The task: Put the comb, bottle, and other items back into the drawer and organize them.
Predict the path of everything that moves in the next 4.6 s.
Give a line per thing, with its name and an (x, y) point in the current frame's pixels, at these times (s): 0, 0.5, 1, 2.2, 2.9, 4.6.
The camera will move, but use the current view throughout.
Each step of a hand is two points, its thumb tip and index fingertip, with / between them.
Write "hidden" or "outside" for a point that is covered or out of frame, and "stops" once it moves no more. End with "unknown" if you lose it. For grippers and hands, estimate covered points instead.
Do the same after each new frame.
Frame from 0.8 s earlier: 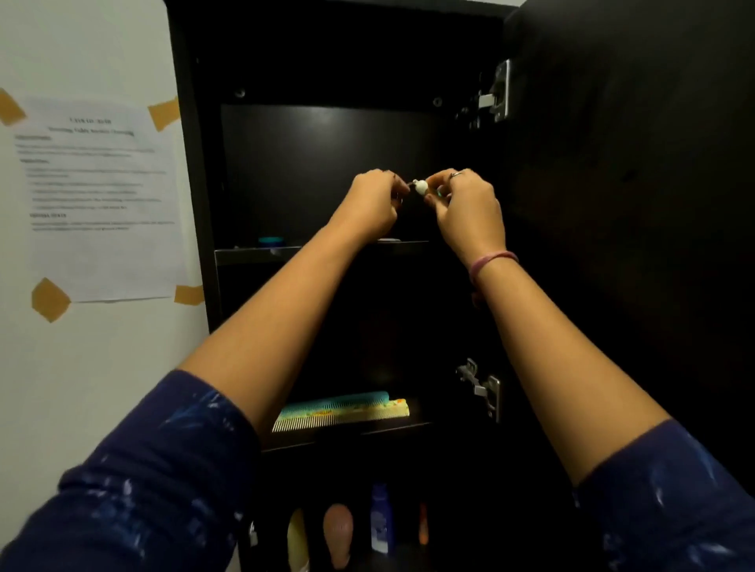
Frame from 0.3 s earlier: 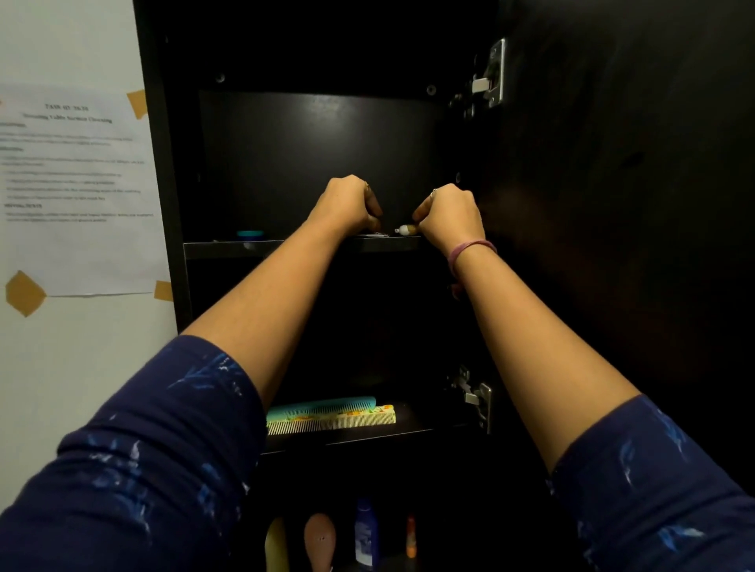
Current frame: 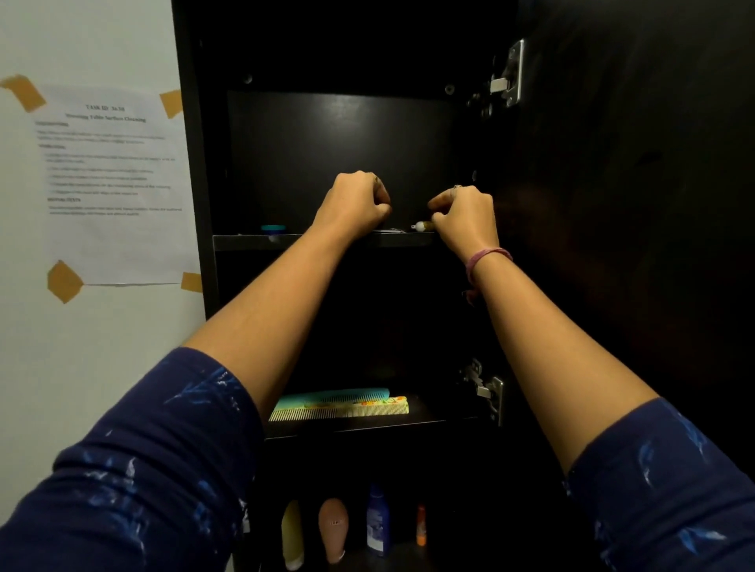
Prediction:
small green tube with white cap: (431, 225) (404, 239) (404, 239) (404, 239) hidden hidden
black mirrored cabinet door: (643, 295) (643, 295) (643, 295) outside (351, 442) (368, 365)
left hand: (386, 203)/(389, 199) (316, 240)/(322, 230) outside outside outside (189, 553)/(199, 503)
right hand: (438, 209)/(432, 199) (428, 249)/(440, 220) outside outside outside (188, 479)/(205, 460)

